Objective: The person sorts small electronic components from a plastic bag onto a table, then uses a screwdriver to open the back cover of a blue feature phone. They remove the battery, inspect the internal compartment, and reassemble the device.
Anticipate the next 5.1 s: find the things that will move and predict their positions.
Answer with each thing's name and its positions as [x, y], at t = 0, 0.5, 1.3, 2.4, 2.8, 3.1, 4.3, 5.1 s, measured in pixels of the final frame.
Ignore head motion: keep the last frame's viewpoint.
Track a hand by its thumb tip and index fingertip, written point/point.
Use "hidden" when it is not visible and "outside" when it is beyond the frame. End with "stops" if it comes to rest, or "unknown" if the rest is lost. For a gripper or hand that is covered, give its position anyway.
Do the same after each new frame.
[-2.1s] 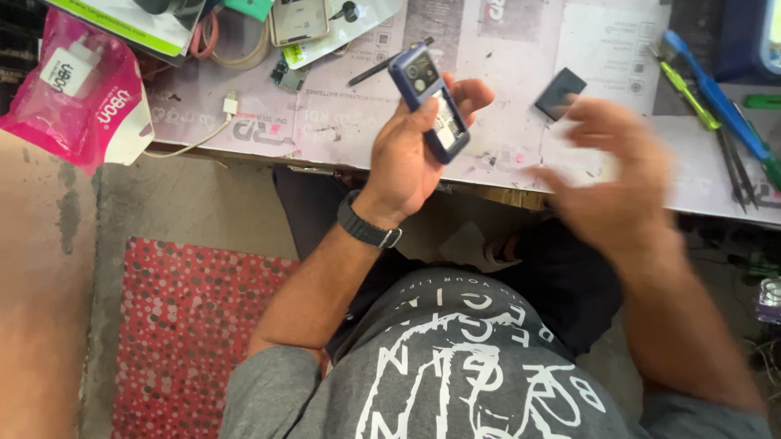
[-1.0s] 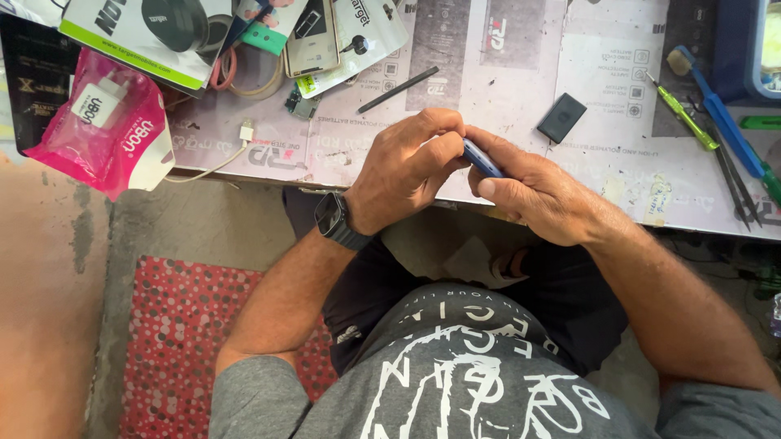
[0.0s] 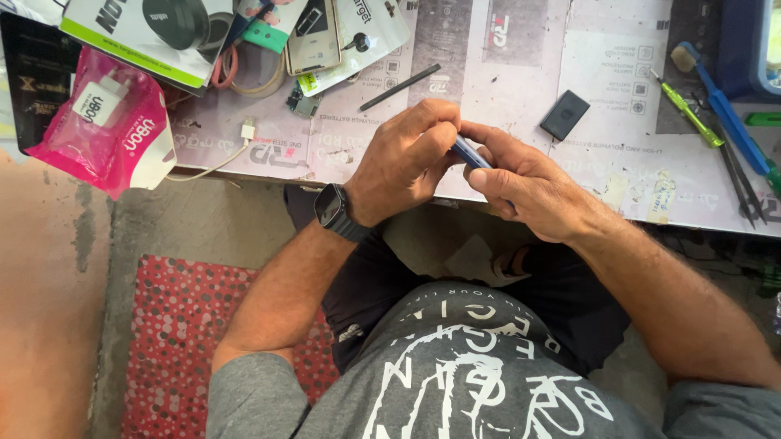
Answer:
blue feature phone: [476, 159] [482, 157] [480, 144] [476, 148] [477, 150] [483, 159] [478, 180] [475, 178]
left hand: [461, 156]/[453, 135] [462, 153]/[461, 138] [458, 149]/[474, 140] [454, 147]/[449, 113] [451, 153]/[445, 119] [465, 161]/[452, 137] [465, 176]/[451, 152] [461, 170]/[449, 150]
right hand: [477, 174]/[454, 134] [478, 164]/[458, 127] [477, 162]/[463, 117] [460, 191]/[465, 101] [469, 190]/[465, 104] [484, 196]/[460, 123] [479, 200]/[456, 151] [475, 196]/[454, 150]

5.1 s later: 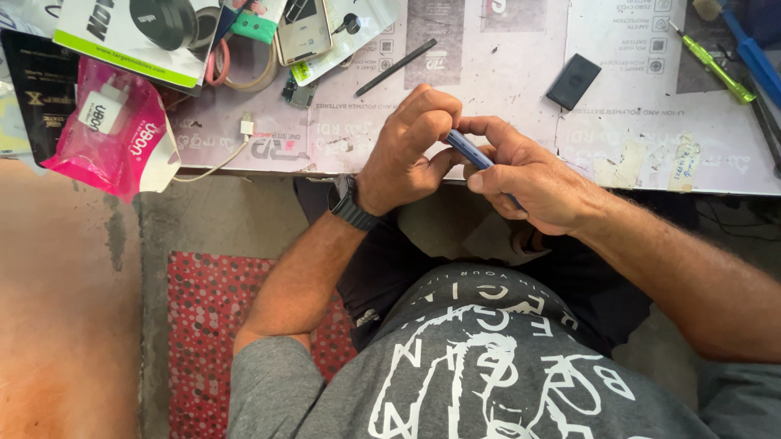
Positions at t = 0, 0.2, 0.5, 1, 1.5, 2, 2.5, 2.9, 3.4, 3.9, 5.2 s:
blue feature phone: [478, 159] [479, 158] [478, 159] [452, 97] [492, 95] [469, 126] [465, 130] [464, 133] [472, 136] [468, 120] [459, 104]
left hand: [463, 152]/[446, 132] [465, 151]/[445, 132] [462, 146]/[446, 131] [452, 105]/[430, 91] [473, 137]/[461, 85] [448, 126]/[433, 110] [452, 133]/[433, 113] [451, 130]/[432, 113] [447, 126]/[436, 108] [438, 117]/[440, 108] [485, 161]/[470, 137]
right hand: [479, 178]/[457, 132] [481, 177]/[457, 132] [477, 179]/[460, 126] [477, 129]/[488, 24] [490, 117]/[481, 42] [469, 153]/[446, 97] [466, 150]/[443, 111] [466, 149]/[443, 115] [476, 154]/[439, 107] [482, 143]/[440, 91] [478, 59]/[433, 54]

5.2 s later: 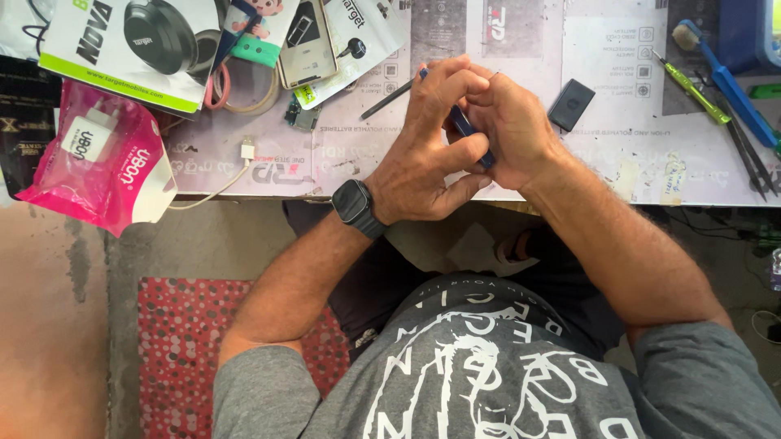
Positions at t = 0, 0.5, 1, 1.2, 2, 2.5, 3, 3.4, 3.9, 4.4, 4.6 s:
blue feature phone: [464, 124] [479, 115] [477, 121] [489, 132] [490, 148] [487, 145] [487, 136] [488, 132] [492, 140] [483, 142] [490, 145]
left hand: [488, 181]/[476, 157] [465, 101]/[446, 44] [458, 105]/[455, 64] [470, 120]/[460, 87] [467, 142]/[458, 114] [465, 137]/[463, 114] [463, 147]/[488, 132] [468, 138]/[485, 130] [464, 136]/[481, 106] [465, 133]/[471, 115] [463, 135]/[475, 118]
right hand: [484, 83]/[437, 74] [487, 122]/[460, 53] [481, 144]/[465, 68] [491, 139]/[460, 83] [498, 154]/[459, 114] [495, 146]/[463, 111] [502, 95]/[460, 91] [499, 139]/[466, 91] [492, 162]/[468, 110] [493, 159]/[467, 110] [506, 162]/[501, 114]

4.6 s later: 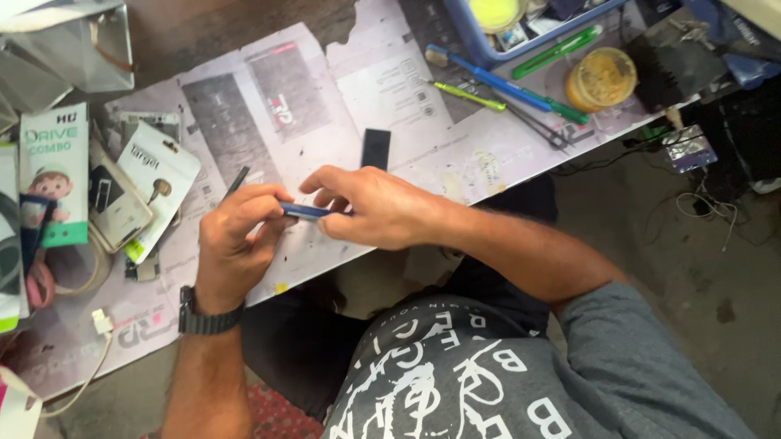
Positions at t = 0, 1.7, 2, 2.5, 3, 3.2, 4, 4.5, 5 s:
blue feature phone: [312, 213] [306, 200] [304, 199] [305, 199] [309, 198] [313, 200] [294, 210] [298, 203] [303, 192]
round jar lid with label: [494, 11] hidden [633, 46] [617, 50] stops
left hand: [290, 215]/[279, 205] [271, 204]/[265, 191] [272, 203]/[265, 192] [275, 200]/[267, 192] [275, 204]/[269, 196] [272, 206]/[270, 196] [256, 219]/[252, 202] [260, 210]/[255, 197] [262, 192]/[258, 189]

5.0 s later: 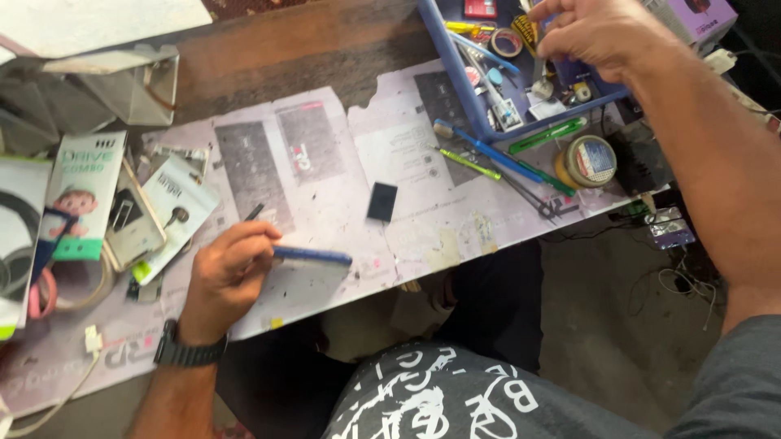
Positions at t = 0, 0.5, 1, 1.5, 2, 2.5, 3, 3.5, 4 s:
blue feature phone: [310, 256] [314, 264] [318, 263] [316, 271] [316, 272] [312, 273] [319, 271] stops
flat black pry tool: [538, 61] [417, 207] [332, 230] [326, 231] [321, 231] [320, 238] [325, 241] [328, 240] [323, 248]
left hand: [271, 252]/[270, 250] [277, 265]/[272, 262] [289, 264]/[282, 263] [292, 266]/[283, 268] [295, 266]/[285, 269] [293, 264]/[287, 268] [297, 268]/[293, 261] [297, 268]/[290, 262] [305, 272]/[299, 265]
right hand: [537, 50]/[528, 25] [427, 195]/[422, 182] [341, 246]/[328, 231] [327, 261]/[320, 255] [316, 243]/[321, 223] [315, 249]/[323, 236] [321, 251]/[325, 244] [320, 253]/[332, 245] [320, 257]/[323, 250]

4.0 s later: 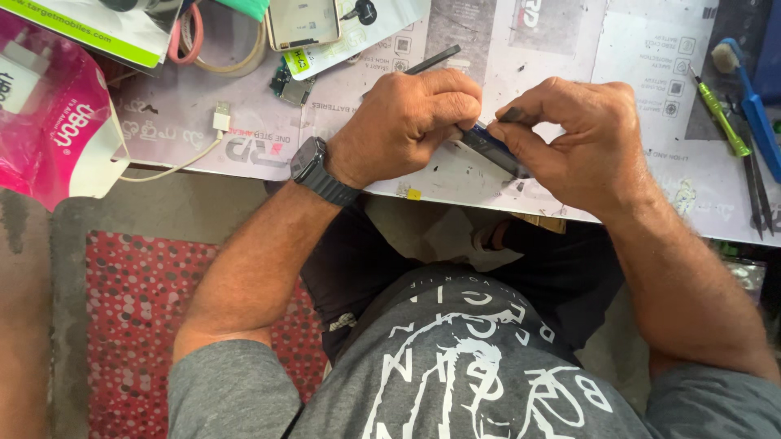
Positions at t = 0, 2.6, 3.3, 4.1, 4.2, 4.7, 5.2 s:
blue feature phone: [491, 148] hidden hidden [395, 297] [397, 297] [408, 297] [439, 233]
flat black pry tool: [509, 117] [515, 174] hidden hidden hidden hidden hidden
left hand: [462, 131]/[473, 120] [401, 267]/[391, 268] [328, 409]/[332, 406] outside outside outside [365, 408]/[367, 400]
right hand: [496, 125]/[510, 119] [523, 209]/[533, 202] [401, 295]/[398, 272] [401, 306]/[398, 292] [403, 308]/[402, 295] [407, 304]/[409, 292] [434, 246]/[442, 234]

